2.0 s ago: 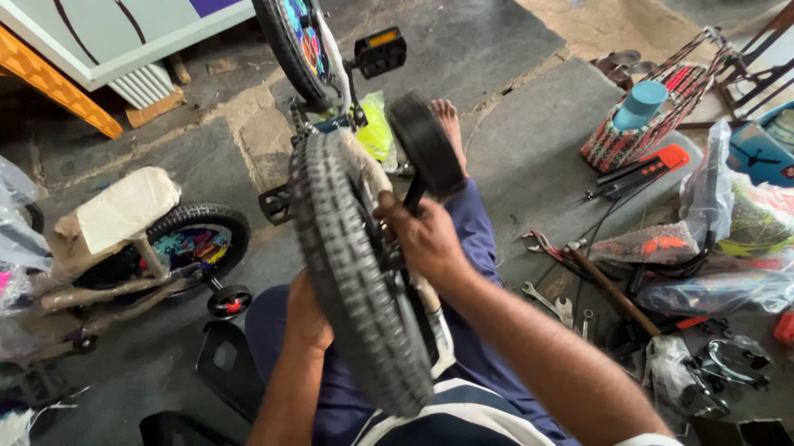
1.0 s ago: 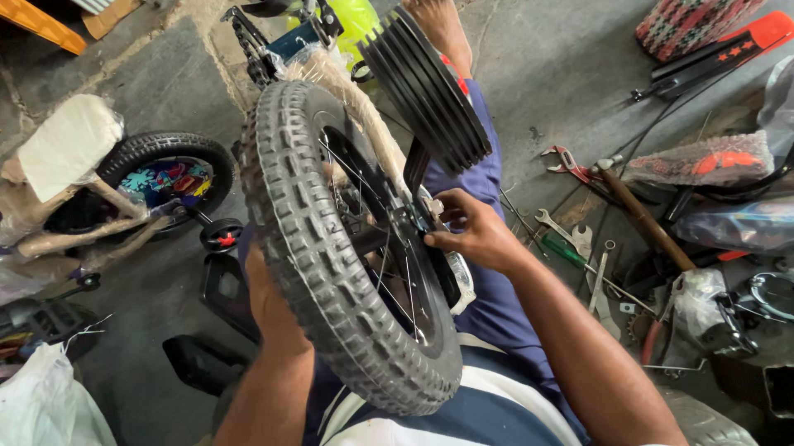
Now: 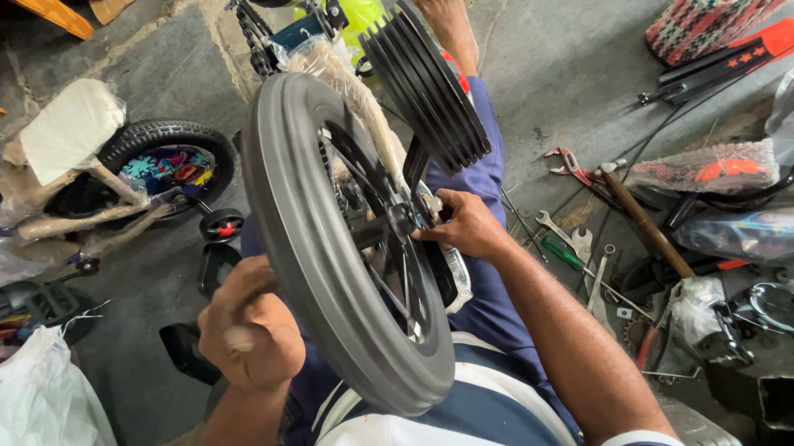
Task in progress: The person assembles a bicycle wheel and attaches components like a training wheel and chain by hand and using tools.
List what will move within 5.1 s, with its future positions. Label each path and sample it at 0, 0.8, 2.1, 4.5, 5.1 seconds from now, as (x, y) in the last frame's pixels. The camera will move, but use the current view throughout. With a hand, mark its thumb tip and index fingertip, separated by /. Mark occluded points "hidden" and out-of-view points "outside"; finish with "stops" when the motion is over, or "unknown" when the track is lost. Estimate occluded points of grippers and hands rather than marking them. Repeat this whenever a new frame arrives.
child's bicycle with black tyre and training wheel: (360, 221) (358, 217) (300, 152) hidden (323, 194)
left hand: (259, 335)/(267, 279) (301, 366)/(293, 272) (251, 205)/(288, 207) unknown
right hand: (416, 236)/(428, 217) (413, 235)/(424, 215) (382, 218)/(413, 225) (543, 350)/(552, 342) (593, 350)/(602, 349)

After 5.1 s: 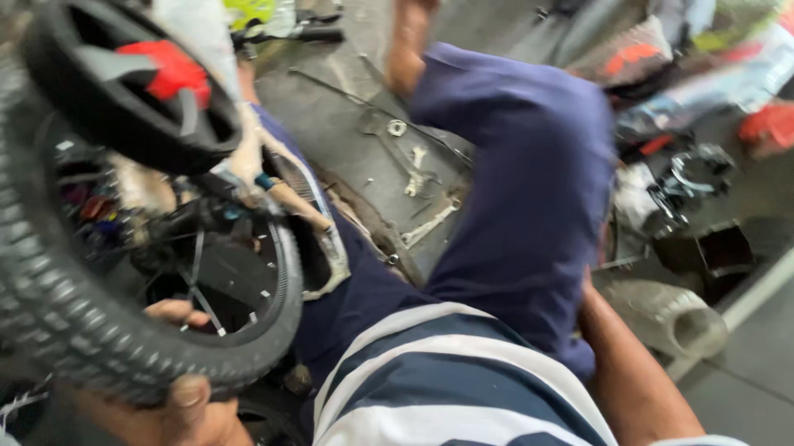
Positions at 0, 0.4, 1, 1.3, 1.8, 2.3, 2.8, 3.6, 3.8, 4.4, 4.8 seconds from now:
child's bicycle with black tyre and training wheel: (155, 223) (107, 280) (221, 279) (127, 264) (68, 308) (203, 242) (208, 245) (191, 254) (181, 263) (210, 240) (191, 248)
left hand: (197, 362)/(80, 305) (221, 443)/(200, 380) (278, 366)/(302, 377) (234, 436)/(148, 408) outside (169, 400)/(210, 322) (188, 399)/(225, 349) (172, 438)/(192, 381) outside/(151, 396) (307, 357)/(271, 348) (282, 390)/(248, 382)
right hand: (540, 247)/(549, 242) (512, 212)/(514, 198) (401, 163)/(385, 153) (414, 162)/(403, 155) (470, 84)/(460, 62) (286, 239)/(291, 209) (273, 246)/(277, 226) stops

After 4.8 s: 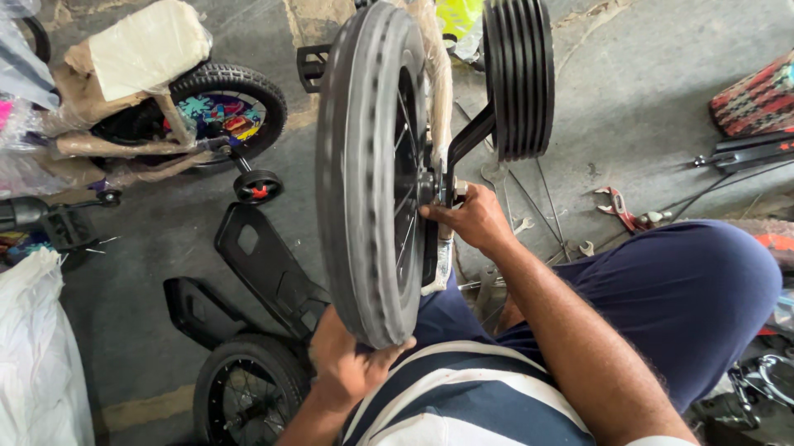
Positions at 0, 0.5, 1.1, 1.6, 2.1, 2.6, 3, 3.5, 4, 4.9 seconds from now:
round metal spoke key: hidden (462, 236) (440, 251) (448, 243) (449, 250) (425, 237) hidden hidden hidden (461, 263)
left hand: (412, 339)/(385, 313) (376, 217)/(393, 218) (372, 217)/(391, 217) (373, 224)/(391, 223) (376, 232)/(392, 229) (385, 236)/(393, 229) (386, 238)/(393, 230) (391, 230)/(399, 220) (371, 232)/(384, 227) (412, 324)/(413, 299)
right hand: (424, 212)/(430, 202) (454, 239)/(454, 224) (447, 248)/(433, 230) (448, 240)/(437, 230) (444, 248)/(430, 244) (429, 238)/(431, 225) (413, 243)/(418, 230) (435, 243)/(423, 226) (422, 245)/(420, 232) (462, 270)/(452, 256)

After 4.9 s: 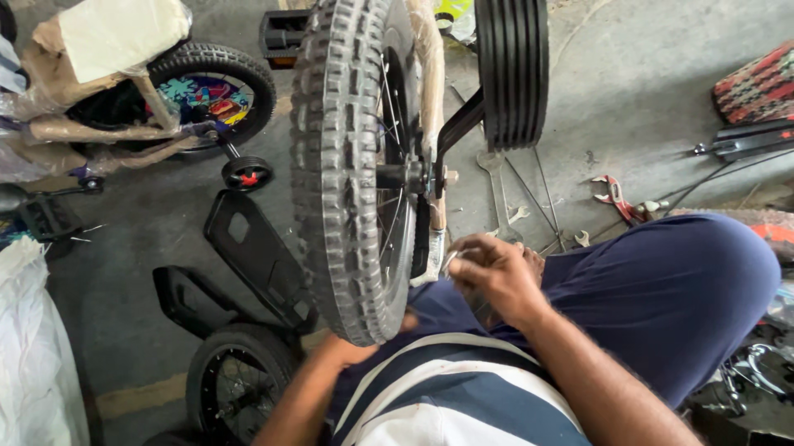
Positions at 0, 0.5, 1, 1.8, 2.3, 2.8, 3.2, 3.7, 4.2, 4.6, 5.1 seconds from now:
child's bicycle with black tyre and training wheel: (375, 171) (377, 172) (378, 172) (381, 173) (382, 174) (384, 169) (389, 165) (388, 169) (393, 174) (386, 171) (400, 163)
round metal spoke key: (452, 261) (463, 268) (459, 263) (455, 265) (420, 239) hidden hidden hidden hidden hidden hidden
left hand: (401, 321)/(402, 295) (360, 236)/(363, 216) (363, 225)/(373, 212) (354, 224)/(368, 219) (360, 223)/(375, 219) (366, 224)/(378, 215) (372, 227)/(382, 216) (380, 233)/(389, 217) (405, 241)/(402, 220) (375, 263)/(390, 235) (377, 249)/(394, 226)
right hand: (452, 269)/(442, 253) (457, 265)/(444, 257) (454, 262)/(441, 256) (451, 261)/(438, 256) (418, 243)/(421, 226) (409, 233)/(413, 218) (408, 238)/(406, 226) (409, 252)/(417, 231) (426, 258)/(422, 228) (424, 283)/(413, 231) (425, 280)/(422, 230)

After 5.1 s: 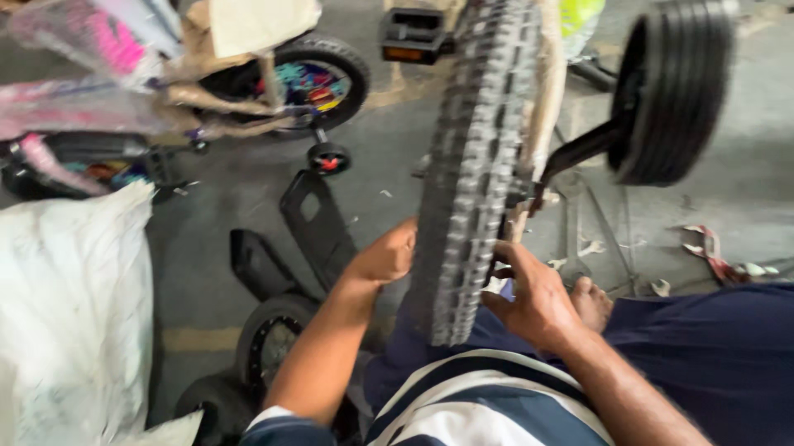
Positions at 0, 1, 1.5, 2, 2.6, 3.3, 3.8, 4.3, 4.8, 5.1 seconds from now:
child's bicycle with black tyre and training wheel: (484, 177) (470, 179) (457, 178) (449, 178) (449, 178) (479, 183) (485, 178) (478, 174) stops
round metal spoke key: hidden hidden (461, 232) (441, 221) (457, 229) (463, 276) hidden hidden hidden hidden
left hand: (445, 255)/(465, 237) (440, 265)/(446, 238) (467, 241)/(469, 214) (449, 240)/(446, 208) (470, 242)/(465, 218) (455, 271)/(468, 252) (444, 270)/(471, 259) (421, 225)/(451, 220) (398, 158)/(421, 139) (388, 239)/(433, 214)
right hand: (482, 297)/(490, 247) (473, 320)/(490, 243) (468, 332)/(480, 268) (466, 331)/(478, 269) (468, 332)/(480, 271) (439, 362)/(467, 296) (438, 369)/(468, 302) (517, 228)/(538, 208) (497, 215)/(503, 206) (495, 215)/(502, 205)

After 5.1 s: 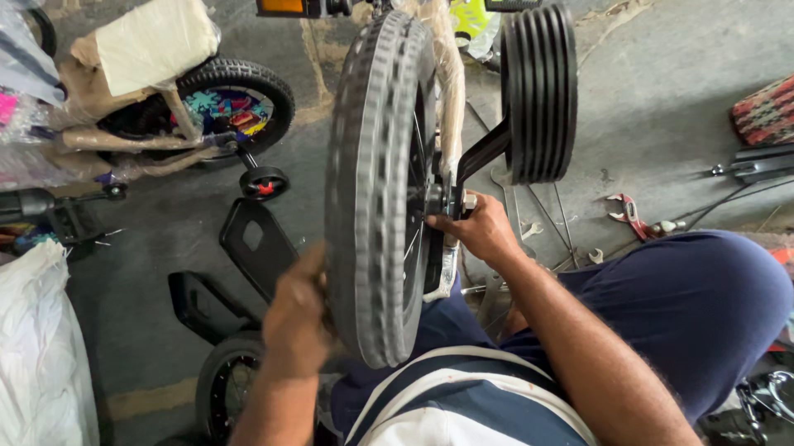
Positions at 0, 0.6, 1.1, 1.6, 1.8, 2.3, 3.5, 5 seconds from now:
round metal spoke key: hidden hidden hidden hidden hidden (318, 356) (404, 255) hidden
left hand: (307, 284)/(355, 244) (288, 230)/(312, 194) (329, 276)/(356, 266) (313, 295)/(335, 287) (315, 317)/(337, 295) (338, 383)/(338, 305) (386, 254)/(398, 239) (384, 254)/(395, 240)
right hand: (431, 222)/(436, 210) (428, 225)/(434, 212) (428, 227)/(435, 215) (428, 225)/(436, 212) (429, 226)/(436, 213) (428, 225)/(437, 215) (418, 351)/(409, 292) (415, 270)/(419, 250)

